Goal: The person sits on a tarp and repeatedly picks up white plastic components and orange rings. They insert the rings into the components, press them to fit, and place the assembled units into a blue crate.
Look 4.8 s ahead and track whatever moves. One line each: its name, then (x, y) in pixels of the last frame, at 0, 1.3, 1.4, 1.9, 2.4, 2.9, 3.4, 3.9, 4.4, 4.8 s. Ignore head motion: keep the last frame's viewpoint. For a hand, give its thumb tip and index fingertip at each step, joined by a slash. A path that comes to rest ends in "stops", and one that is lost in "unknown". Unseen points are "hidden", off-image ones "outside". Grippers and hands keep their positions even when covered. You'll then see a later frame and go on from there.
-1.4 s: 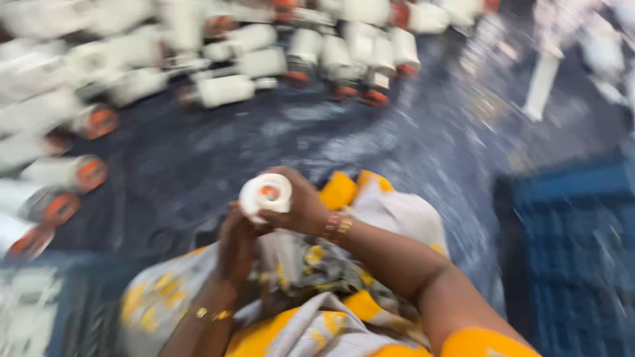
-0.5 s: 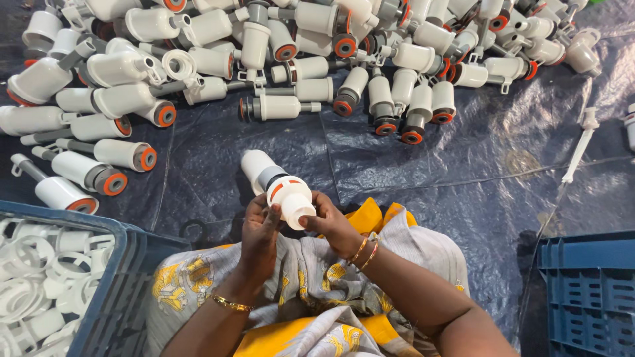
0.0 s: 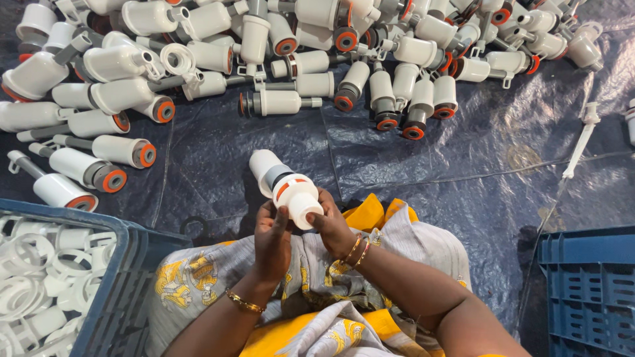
white slotted plastic valve base: (299, 199) (382, 134) (384, 133) (355, 136) (316, 181) (330, 183) (319, 196) (311, 191) (310, 213) (311, 212)
white valve body with orange seal and grey tube: (268, 170) (301, 195) (307, 189) (323, 161) (296, 212) (290, 185) (291, 193) (305, 198) (300, 194) (298, 196)
left hand: (281, 208)/(285, 197) (313, 150)/(300, 144) (332, 163)/(310, 148) (336, 172)/(328, 128) (295, 193)/(285, 165) (295, 190)/(300, 184) (305, 199)/(307, 192) (296, 191)/(293, 173) (301, 199)/(301, 198) (302, 198)/(302, 200)
right hand: (310, 214)/(304, 190) (411, 142)/(384, 134) (412, 140)/(388, 132) (387, 134)/(357, 134) (339, 173)/(322, 171) (355, 176)/(336, 165) (332, 194)/(325, 174) (320, 198)/(318, 175) (314, 219)/(308, 193) (321, 193)/(308, 193)

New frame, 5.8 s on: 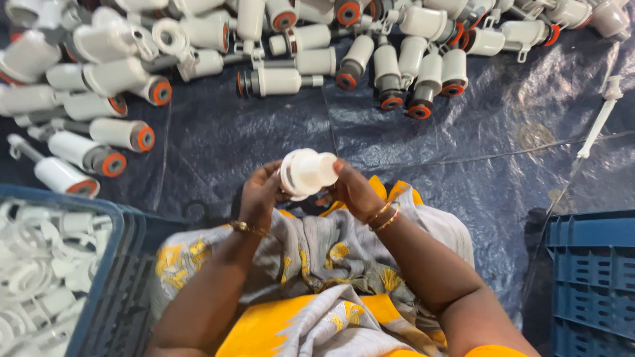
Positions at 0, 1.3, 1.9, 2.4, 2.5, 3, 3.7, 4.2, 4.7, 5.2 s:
white slotted plastic valve base: (310, 172) (315, 180) (313, 187) (328, 209) (330, 212) (324, 238) (334, 211) (330, 208) (331, 210) (332, 231)
white valve body with orange seal and grey tube: (296, 181) (305, 181) (293, 176) (307, 181) (308, 183) (308, 188) (300, 157) (298, 157) (304, 169) (301, 181)
left hand: (276, 169)/(284, 166) (301, 180)/(296, 174) (297, 184)/(296, 180) (316, 199)/(315, 193) (320, 204)/(317, 197) (321, 222)/(311, 214) (334, 209)/(321, 192) (331, 203)/(317, 189) (326, 203)/(315, 191) (329, 221)/(320, 212)
right hand: (337, 161)/(315, 162) (327, 174)/(323, 162) (320, 191)/(317, 175) (330, 162)/(324, 167) (324, 169)/(323, 172) (304, 189)/(313, 195) (336, 163)/(334, 171) (336, 154)/(333, 169) (323, 162)/(324, 167) (310, 180)/(315, 192)

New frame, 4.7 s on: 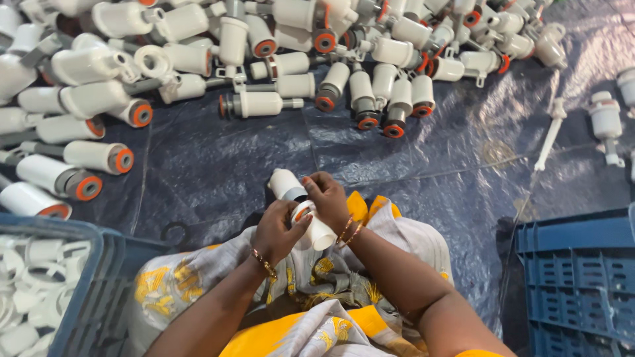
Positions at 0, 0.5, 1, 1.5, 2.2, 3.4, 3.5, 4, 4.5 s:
white slotted plastic valve base: (314, 226) (315, 247) (310, 225) (313, 252) (258, 207) (220, 187) stops
white valve body with orange seal and grey tube: (287, 186) (283, 199) (281, 192) (277, 204) (281, 202) (268, 205) stops
left hand: (309, 219)/(298, 208) (312, 237)/(303, 229) (306, 217)/(293, 212) (311, 240)/(302, 230) (239, 195)/(242, 194) (207, 170)/(201, 160) (208, 172)/(201, 161) (216, 171)/(205, 164) (211, 173)/(206, 162)
right hand: (305, 180)/(305, 184) (292, 198)/(298, 209) (310, 171)/(304, 187) (293, 197)/(293, 210) (293, 197)/(294, 178) (270, 230)/(281, 189) (270, 230)/(281, 188) (271, 231)/(282, 187) (272, 235)/(282, 189)

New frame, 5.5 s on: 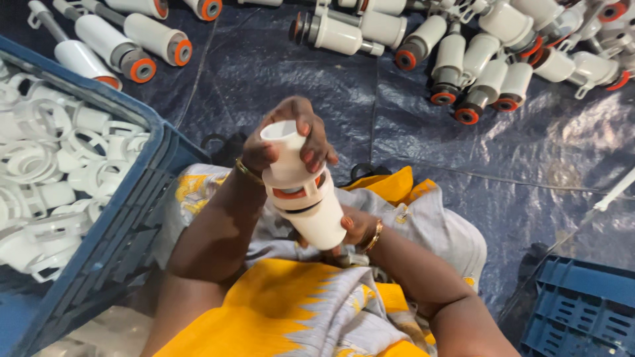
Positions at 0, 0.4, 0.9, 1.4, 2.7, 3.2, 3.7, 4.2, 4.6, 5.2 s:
white slotted plastic valve base: (290, 159) (287, 118) (289, 121) (291, 128) (296, 115) (266, 93) (335, 70) (312, 119) (316, 124) (293, 112)
white valve body with orange seal and grey tube: (317, 216) (325, 162) (330, 160) (331, 165) (320, 173) (324, 108) (413, 66) (358, 107) (370, 127) (321, 156)
left hand: (273, 135)/(292, 115) (289, 105)/(287, 85) (291, 107)/(284, 89) (292, 112)/(287, 95) (289, 108)/(295, 84) (258, 77)/(254, 75) (233, 82)/(251, 73) (275, 103)/(271, 91) (345, 147)/(318, 103) (315, 132)/(303, 106)
right hand: (324, 216)/(296, 198) (323, 191)/(330, 153) (320, 187)/(340, 146) (323, 193)/(337, 152) (337, 189)/(302, 185) (340, 155)/(325, 147) (364, 107)/(430, 43) (365, 92)/(377, 86) (400, 123)/(362, 124) (310, 186)/(323, 141)

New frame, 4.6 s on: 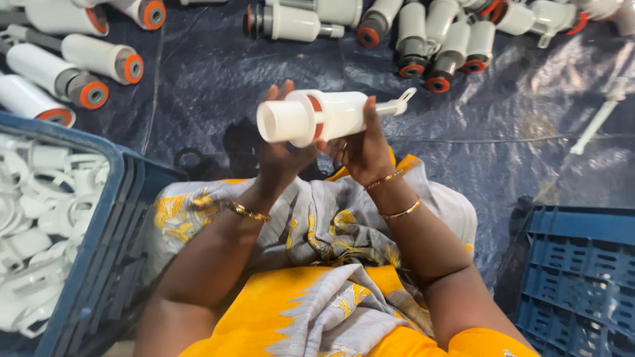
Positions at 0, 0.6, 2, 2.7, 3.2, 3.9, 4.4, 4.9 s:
white slotted plastic valve base: (288, 119) (261, 112) (261, 124) (258, 128) (251, 121) (242, 111) (247, 141) (246, 94)
white valve body with orange seal and grey tube: (342, 113) (299, 151) (299, 161) (266, 154) (247, 122) (274, 135) (292, 179) (278, 129)
left hand: (320, 138)/(285, 97) (287, 128)/(270, 103) (270, 122)/(268, 100) (275, 115)/(262, 96) unknown
right hand: (371, 104)/(334, 111) (293, 183)/(298, 135) (305, 195)/(300, 144) (251, 186)/(251, 139) (242, 150)/(256, 104) (275, 172)/(276, 121) (302, 207)/(282, 158) (272, 161)/(281, 119)

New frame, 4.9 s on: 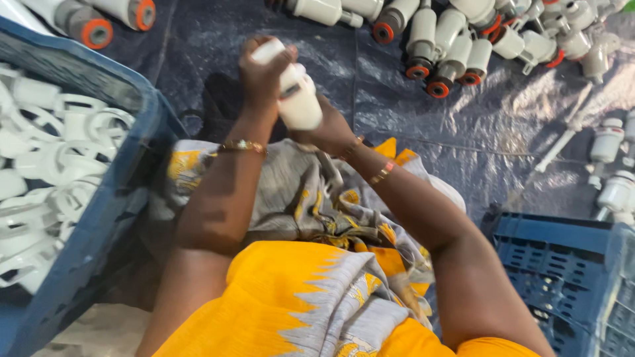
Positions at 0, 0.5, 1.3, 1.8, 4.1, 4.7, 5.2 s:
white slotted plastic valve base: (278, 65) (276, 62) (299, 88) (297, 101) (291, 97) (272, 79) (287, 93)
white valve body with orange seal and grey tube: (300, 105) (303, 101) (312, 120) (317, 150) (315, 135) (301, 113) (310, 125)
left hand: (295, 45)/(277, 33) (294, 50)/(270, 31) (313, 70)/(300, 59) (320, 107)/(307, 74) (304, 98)/(287, 72) (284, 69)/(263, 50) (303, 86)/(286, 64)
right hand: (288, 135)/(299, 97) (288, 124)/(312, 81) (304, 148)/(305, 102) (317, 183)/(315, 125) (301, 165)/(323, 114) (323, 183)/(329, 185) (328, 202)/(316, 179)

